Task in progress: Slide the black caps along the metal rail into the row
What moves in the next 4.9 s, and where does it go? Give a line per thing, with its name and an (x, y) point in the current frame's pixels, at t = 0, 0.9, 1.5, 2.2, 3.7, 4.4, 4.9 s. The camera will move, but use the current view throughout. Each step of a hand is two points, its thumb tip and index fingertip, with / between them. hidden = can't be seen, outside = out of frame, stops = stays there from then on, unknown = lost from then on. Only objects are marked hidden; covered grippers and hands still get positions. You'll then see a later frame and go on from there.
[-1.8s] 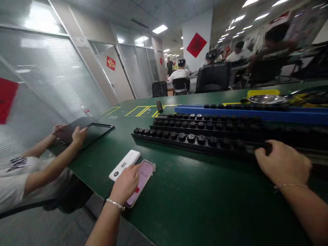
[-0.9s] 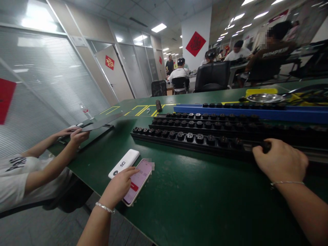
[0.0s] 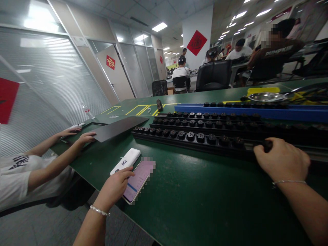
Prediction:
black round cap: (268, 146) (268, 145) (267, 145) (256, 143) (264, 145) (272, 146) (274, 147)
left hand: (127, 178)/(136, 174) (121, 185)/(135, 184) (124, 177)/(135, 173) (251, 154)/(250, 136) (240, 159)/(248, 146) (238, 161)/(247, 148) unknown
right hand: (258, 143)/(265, 142) (258, 144)/(265, 141) (259, 144)/(263, 142) (252, 143)/(253, 137) (260, 145)/(261, 140) (266, 147)/(271, 140) (271, 148)/(272, 140)

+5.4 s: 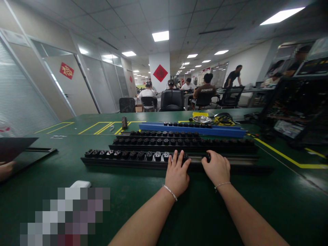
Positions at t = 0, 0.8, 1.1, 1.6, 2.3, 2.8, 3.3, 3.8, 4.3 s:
black round cap: (208, 157) (211, 156) (213, 157) (217, 157) (218, 157) (219, 157) (221, 158) (223, 157) (224, 157)
right hand: (207, 158)/(207, 152) (210, 158)/(210, 151) (212, 158)/(212, 151) (214, 157)/(216, 152) (214, 157)/(216, 152) (216, 157)/(216, 153) (218, 157)/(218, 153) (219, 157)/(220, 152) (221, 157)/(222, 152)

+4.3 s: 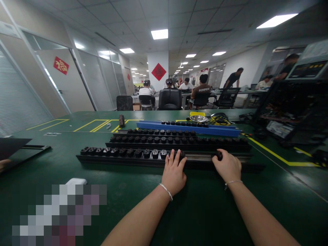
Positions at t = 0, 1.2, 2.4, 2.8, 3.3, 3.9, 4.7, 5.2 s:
black round cap: (219, 156) (223, 156) (226, 155) (228, 155) (229, 156) (231, 157) (233, 156) (234, 157)
right hand: (216, 156)/(217, 151) (219, 156)/(221, 151) (222, 156)/(225, 149) (223, 156)/(228, 149) (225, 156)/(227, 151) (225, 156)/(228, 152) (227, 156)/(230, 152) (228, 156)/(231, 151)

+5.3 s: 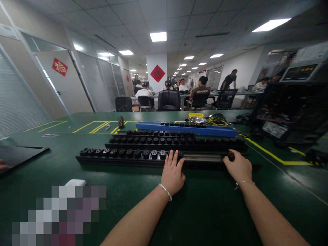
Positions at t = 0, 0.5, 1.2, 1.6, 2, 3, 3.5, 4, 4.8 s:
black round cap: (231, 156) (233, 156) (236, 156) (237, 157) (238, 156) (240, 156) (240, 157) (243, 157) (245, 157)
right hand: (227, 156)/(229, 151) (228, 156)/(230, 152) (230, 156)/(232, 152) (231, 156)/(235, 151) (232, 156)/(236, 151) (234, 156)/(237, 152) (235, 156)/(237, 152) (238, 156)/(239, 152) unknown

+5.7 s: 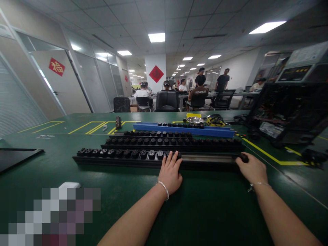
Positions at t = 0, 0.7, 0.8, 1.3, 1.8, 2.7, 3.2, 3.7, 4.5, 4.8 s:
black round cap: (244, 158) (247, 158) (247, 158) (249, 158) (251, 159) (254, 158) (259, 158) (273, 163) (284, 170) (289, 174)
right hand: (238, 157)/(240, 154) (239, 157)/(243, 154) (240, 157)/(244, 154) (242, 157)/(246, 154) (243, 157)/(248, 155) (246, 157)/(251, 156) (251, 157)/(255, 156) (264, 161)/(268, 161) unknown

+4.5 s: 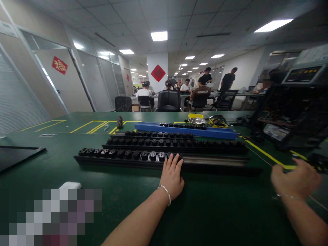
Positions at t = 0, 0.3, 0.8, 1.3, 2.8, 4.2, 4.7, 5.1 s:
black round cap: (290, 176) (297, 181) stops
black round cap: (180, 157) (180, 157) (182, 157) (185, 158) (195, 156) (204, 157) (206, 157) (208, 157)
left hand: (178, 178)/(183, 160) (175, 174)/(176, 156) (174, 173)/(175, 156) (175, 174)/(177, 160) stops

